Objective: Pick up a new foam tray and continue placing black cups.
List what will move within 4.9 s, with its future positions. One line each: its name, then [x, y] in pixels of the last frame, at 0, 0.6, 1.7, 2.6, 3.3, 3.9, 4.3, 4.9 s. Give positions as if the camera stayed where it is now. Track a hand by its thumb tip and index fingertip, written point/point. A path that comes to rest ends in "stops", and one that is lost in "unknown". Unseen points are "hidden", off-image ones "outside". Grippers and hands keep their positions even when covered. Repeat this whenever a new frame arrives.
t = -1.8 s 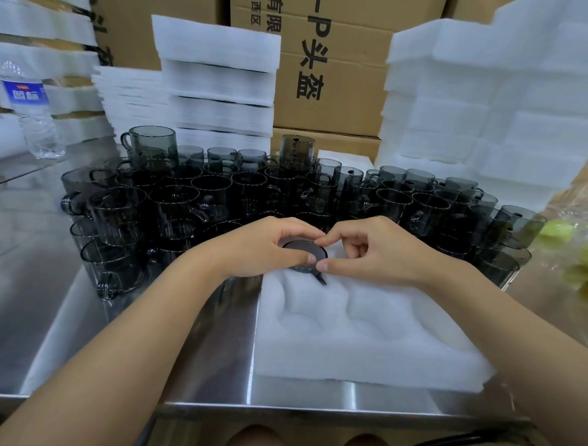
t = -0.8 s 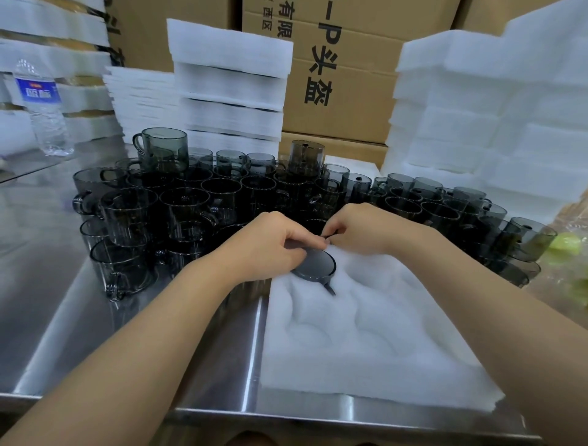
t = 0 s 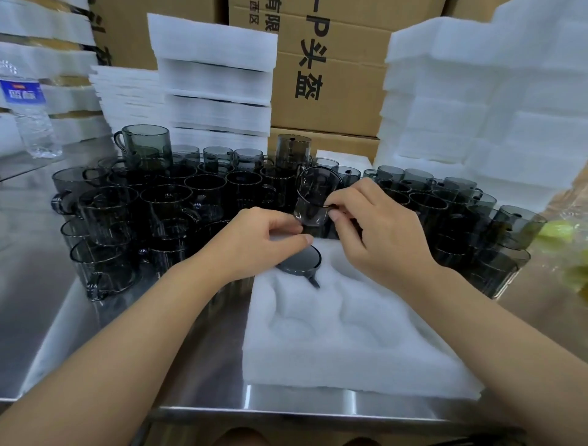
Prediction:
smoky black glass cup: [316, 196] [317, 215] [336, 202] [358, 252] [352, 263] stops
smoky black glass cup: [388, 202] [388, 202] [388, 202] [388, 202] [388, 202] [388, 202] [388, 208] [364, 183]
left hand: [312, 238]/[312, 223] [321, 251]/[310, 191] [322, 244]/[325, 229] [314, 254]/[336, 253] [314, 258]/[334, 254] [310, 249]/[328, 254] [312, 251]/[328, 258] [324, 238]/[319, 183]
right hand: [338, 207]/[329, 203] [309, 237]/[336, 219] [330, 213]/[347, 167] [348, 249]/[332, 223] [327, 247]/[309, 240] [368, 218]/[359, 203] [387, 214]/[394, 199] [374, 202]/[372, 198]

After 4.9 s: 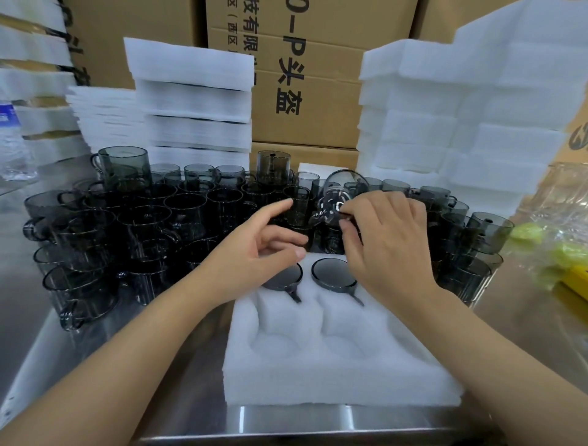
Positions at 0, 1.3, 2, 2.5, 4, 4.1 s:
smoky black glass cup: [340, 198] [307, 231] [330, 235] [395, 265] [386, 277] [385, 277]
left hand: [305, 253]/[297, 199] [308, 272]/[307, 195] [302, 268]/[312, 213] [302, 255]/[316, 232] [308, 256]/[319, 247] [309, 258]/[319, 250]
right hand: [351, 216]/[349, 211] [310, 249]/[322, 194] [329, 239]/[331, 193] [406, 262]/[377, 226] [392, 290]/[368, 264] [377, 287]/[358, 254]

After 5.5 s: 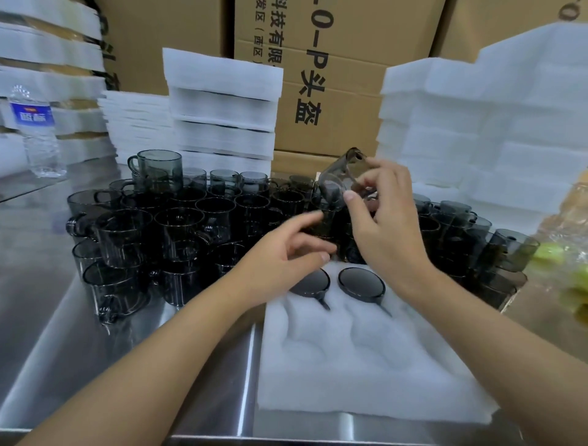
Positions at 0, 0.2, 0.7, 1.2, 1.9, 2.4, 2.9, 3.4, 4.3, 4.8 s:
smoky black glass cup: [342, 179] [331, 195] [334, 220] [340, 236] [316, 321] [311, 323] [308, 327] [310, 335] stops
left hand: [329, 253]/[327, 211] [324, 224]/[307, 194] [306, 226]/[317, 213] [317, 239]/[323, 220] [309, 237]/[323, 233] [314, 241]/[326, 233] [313, 243]/[326, 235] [312, 244]/[326, 236] [309, 255]/[326, 251] [307, 256]/[312, 272]
right hand: [349, 192]/[354, 188] [332, 222]/[336, 216] [315, 249]/[334, 202] [308, 254]/[324, 214] [306, 339]/[291, 287] [297, 367]/[283, 303] [299, 344]/[273, 306] [317, 371]/[277, 317] [310, 363]/[278, 322] [183, 160]/[167, 135]

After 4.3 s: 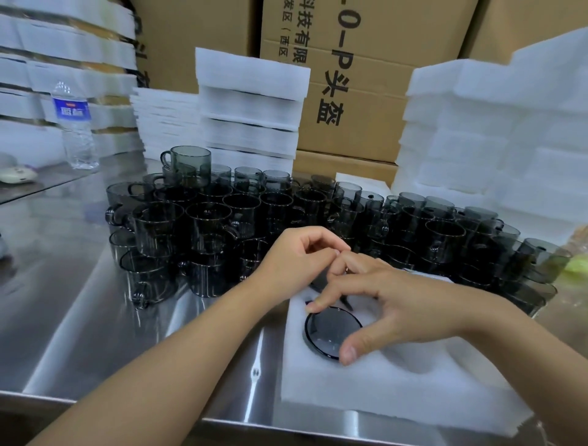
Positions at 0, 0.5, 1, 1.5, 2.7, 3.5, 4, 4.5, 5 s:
smoky green-black glass cup: [190, 166] [190, 166] [216, 150] [357, 225] [385, 253] [410, 331] [406, 340] [400, 342] [402, 342]
left hand: [332, 253]/[349, 251] [330, 254]/[335, 270] [328, 250]/[327, 256] [324, 241]/[342, 229] [375, 301]/[369, 240] [365, 326]/[379, 277] [364, 326]/[381, 278] [339, 293]/[382, 283] [377, 274]/[391, 273]
right hand: [333, 358]/[302, 316] [214, 156]/[199, 131] [218, 151]/[221, 142] [357, 234]/[367, 237] [365, 272]/[363, 224] [396, 360]/[369, 304] [377, 345]/[363, 325] [365, 345]/[359, 320] [392, 246]/[405, 238]

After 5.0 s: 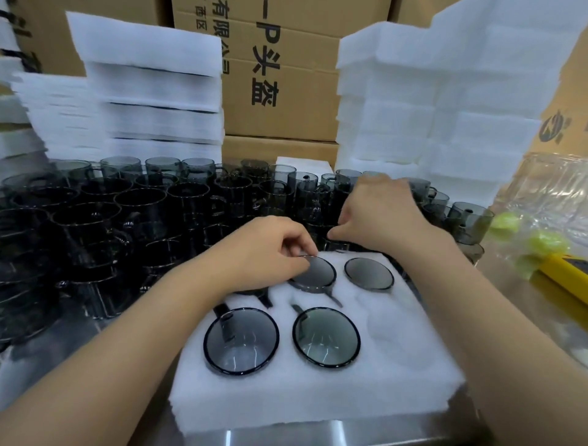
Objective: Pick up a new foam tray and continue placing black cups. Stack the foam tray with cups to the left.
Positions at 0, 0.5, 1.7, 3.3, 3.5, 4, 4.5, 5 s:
white foam tray: [314, 345] [314, 345] [314, 345] [314, 345] [314, 345] [316, 342] [309, 175] outside
smoky black glass cup: [246, 280] [246, 280] [246, 280] [246, 280] [246, 280] [246, 280] [222, 127] outside
smoky black glass cup: [311, 273] [311, 273] [311, 273] [311, 273] [311, 273] [311, 273] [314, 133] outside
smoky black glass cup: [369, 274] [369, 274] [369, 274] [369, 274] [369, 274] [369, 274] [395, 129] outside
smoky black glass cup: [241, 340] [241, 340] [241, 340] [241, 340] [241, 340] [241, 340] [205, 183] outside
smoky green-black glass cup: [326, 337] [326, 337] [326, 337] [326, 337] [326, 337] [326, 337] [340, 195] outside
smoky black glass cup: [372, 216] [360, 224] [350, 215] hidden [401, 339] [403, 335] [453, 190] outside
left hand: [308, 261]/[320, 258] [311, 246]/[324, 235] [291, 247]/[304, 196] [296, 246]/[319, 228] [282, 234]/[307, 221] [246, 295]/[215, 250] [215, 196]/[213, 167] outside
right hand: [324, 228]/[338, 218] [324, 226]/[328, 233] [325, 209]/[341, 183] unknown

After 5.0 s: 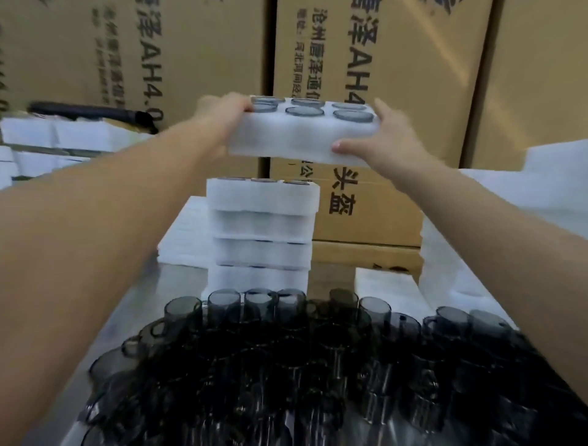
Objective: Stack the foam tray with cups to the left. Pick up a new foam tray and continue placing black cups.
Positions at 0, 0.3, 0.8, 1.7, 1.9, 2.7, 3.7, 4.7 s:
white foam tray: [303, 131] [271, 156] [274, 171] stops
white foam tray: [390, 294] [390, 294] [390, 294] [396, 229] [429, 315] outside outside outside
smoky black glass cup: hidden hidden hidden hidden hidden [549, 438] [510, 399] [433, 407]
left hand: [255, 104]/[250, 111] [236, 127]/[232, 127] [252, 176]/[255, 178] [315, 201]/[318, 214] [312, 237]/[364, 270] outside [450, 444]/outside outside/[428, 369]
right hand: [329, 144]/[371, 100] [297, 160]/[324, 132] [371, 264]/[364, 259] [492, 267]/[474, 250] [561, 377]/[547, 357] outside [501, 411]/[502, 381] outside/[442, 391]

